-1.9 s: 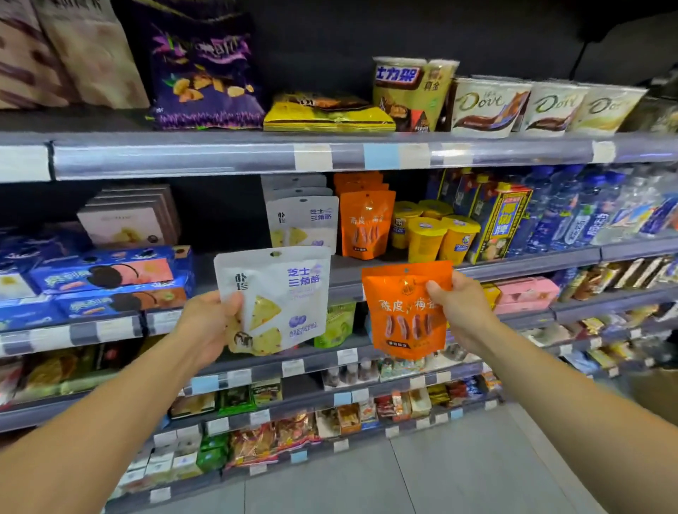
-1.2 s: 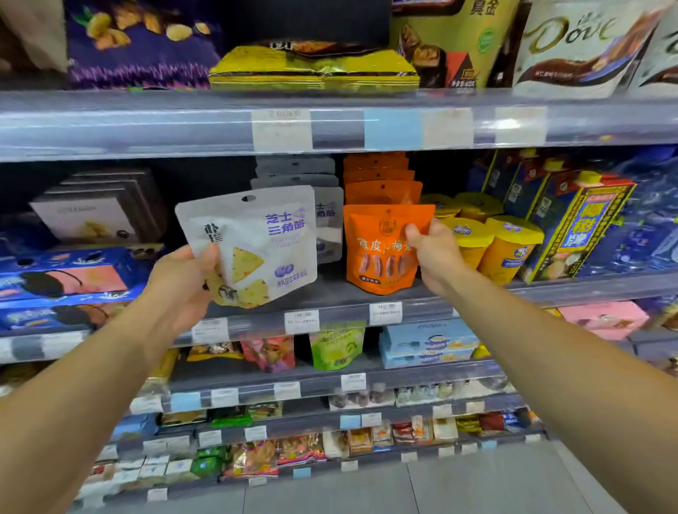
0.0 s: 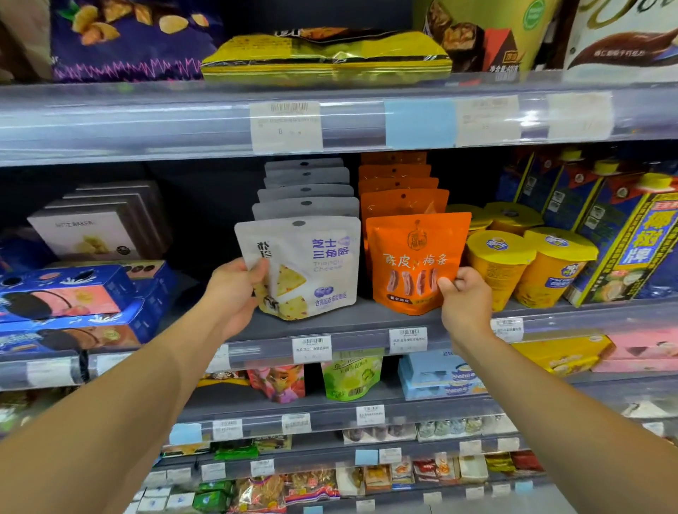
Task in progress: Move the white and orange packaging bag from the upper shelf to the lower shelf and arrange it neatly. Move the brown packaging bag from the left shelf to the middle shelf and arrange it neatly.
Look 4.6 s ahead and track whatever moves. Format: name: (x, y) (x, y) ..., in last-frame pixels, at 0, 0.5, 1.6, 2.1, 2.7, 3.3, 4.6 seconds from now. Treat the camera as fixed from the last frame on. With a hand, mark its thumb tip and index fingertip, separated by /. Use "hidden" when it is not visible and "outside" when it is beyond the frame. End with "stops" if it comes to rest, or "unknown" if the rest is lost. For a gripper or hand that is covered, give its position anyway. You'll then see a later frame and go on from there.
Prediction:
left hand: (265, 263)/(277, 257) (279, 280)/(284, 263) (278, 301)/(261, 276) (275, 338)/(268, 299) outside unknown
right hand: (445, 276)/(440, 277) (440, 276)/(435, 268) (429, 292)/(451, 268) (402, 337)/(417, 293) outside/(301, 509) unknown

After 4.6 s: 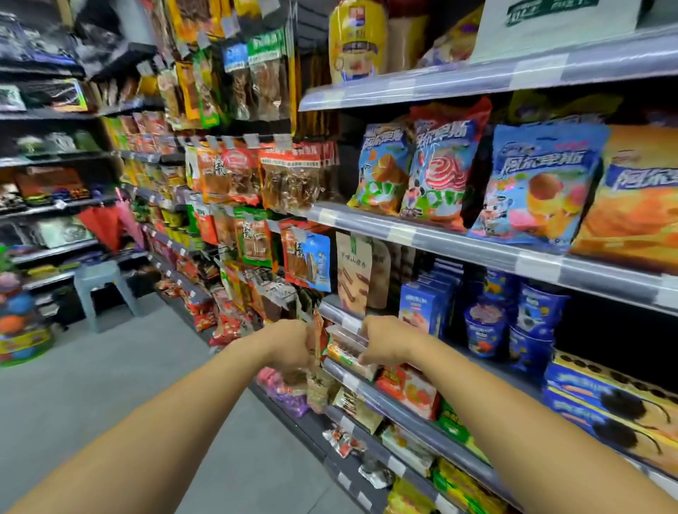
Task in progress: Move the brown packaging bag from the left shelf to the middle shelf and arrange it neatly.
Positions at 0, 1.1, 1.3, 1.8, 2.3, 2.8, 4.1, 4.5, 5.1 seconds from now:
brown hawthorn roll pouch: (354, 272) (355, 271) (356, 271) (361, 282) (365, 292) (367, 294) (432, 409) outside hidden
brown hawthorn slice pouch: hidden hidden hidden (353, 262) (366, 268) (368, 269) (326, 314) (425, 349) outside
left hand: (315, 358)/(309, 349) (327, 290)/(331, 278) (330, 289)/(332, 271) (343, 278)/(342, 259) (364, 282)/(358, 269) (366, 291)/(365, 282) (311, 363)/(332, 334) (391, 430)/(442, 377) outside
right hand: (362, 356)/(366, 337) (348, 287)/(364, 286) (346, 285)/(362, 283) (353, 297)/(365, 295) (360, 309)/(365, 308) (360, 310)/(369, 308) (424, 443)/(463, 435) outside unknown

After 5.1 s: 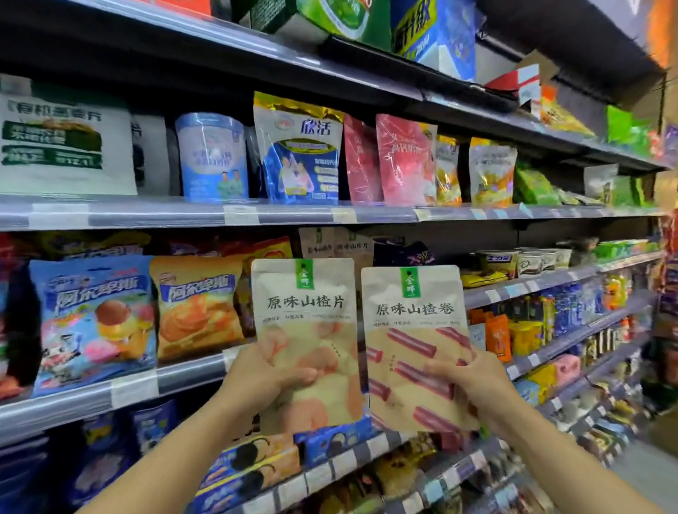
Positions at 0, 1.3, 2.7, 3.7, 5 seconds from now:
brown hawthorn roll pouch: (416, 348) (378, 262) (366, 261) stops
brown hawthorn slice pouch: (308, 343) (359, 262) (335, 261) (336, 261) (374, 261)
left hand: (320, 378)/(302, 348) (360, 277)/(330, 267) (329, 284)/(320, 275) (321, 293)/(312, 281) (265, 484)/(231, 468)
right hand: (420, 369)/(426, 351) (381, 270)/(378, 262) (372, 271)/(372, 264) (341, 290)/(344, 283) (314, 415)/(293, 406)

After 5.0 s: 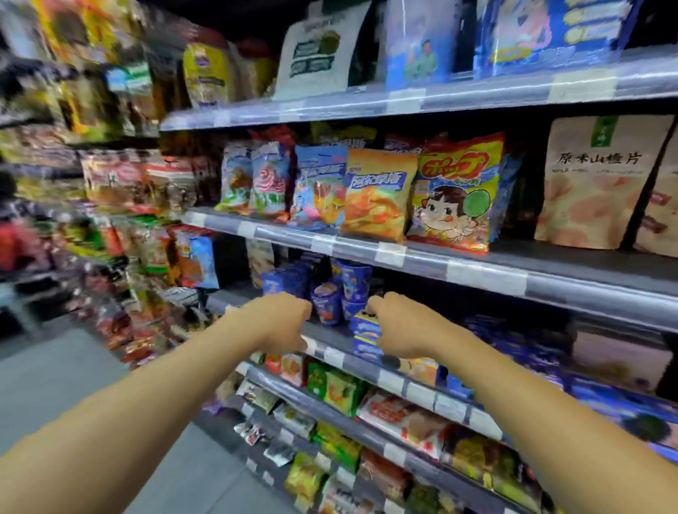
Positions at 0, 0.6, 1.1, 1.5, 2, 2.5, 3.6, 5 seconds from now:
brown hawthorn roll pouch: (260, 261) (260, 261) (260, 261) (260, 261) (261, 260) (254, 260) (226, 284) (209, 296)
brown hawthorn roll pouch: hidden hidden hidden hidden hidden hidden (271, 256) (210, 270)
left hand: (306, 342)/(302, 318) (133, 370)/(139, 355) (168, 312)/(166, 309) (204, 298)/(208, 293) (222, 292)/(232, 278) (223, 288)/(231, 273) (265, 271)/(261, 261) (206, 286)/(203, 280)
right hand: (381, 331)/(374, 313) (184, 365)/(195, 348) (209, 314)/(216, 308) (227, 301)/(240, 292) (256, 275)/(273, 271) (247, 272)/(255, 271) (226, 296)/(226, 295) (205, 309)/(211, 307)

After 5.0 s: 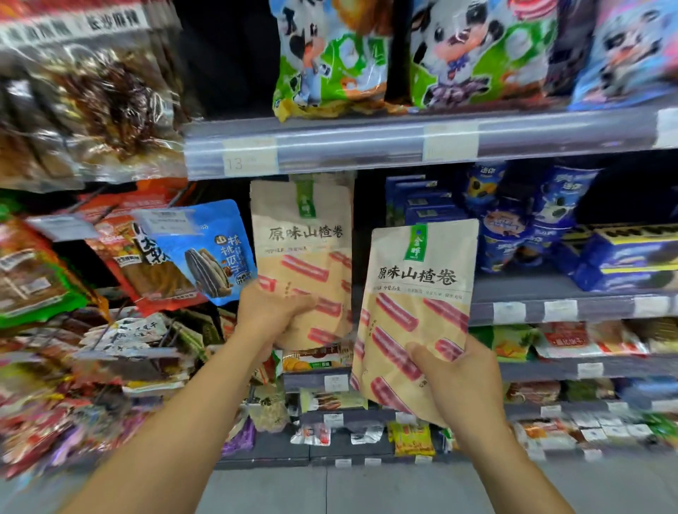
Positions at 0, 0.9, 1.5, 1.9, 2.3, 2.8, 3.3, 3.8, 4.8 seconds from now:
brown hawthorn roll pouch: (415, 318) hidden hidden hidden outside outside outside outside outside
brown hawthorn roll pouch: (303, 263) hidden hidden outside outside outside outside outside outside

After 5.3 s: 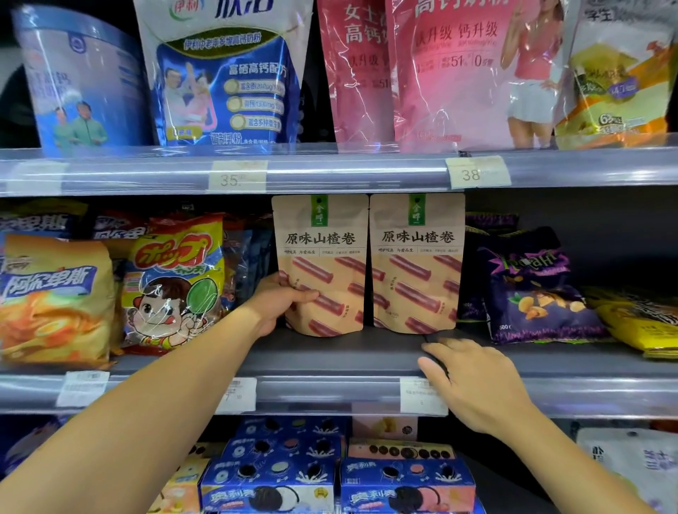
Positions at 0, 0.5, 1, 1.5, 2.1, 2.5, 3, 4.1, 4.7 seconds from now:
left hand: (320, 297)/(312, 279) (291, 318)/(282, 317) (229, 484)/(225, 418) outside unknown
right hand: (428, 353)/(418, 337) (428, 358)/(429, 358) (398, 386)/(398, 351) outside outside outside outside outside/(14, 391) outside

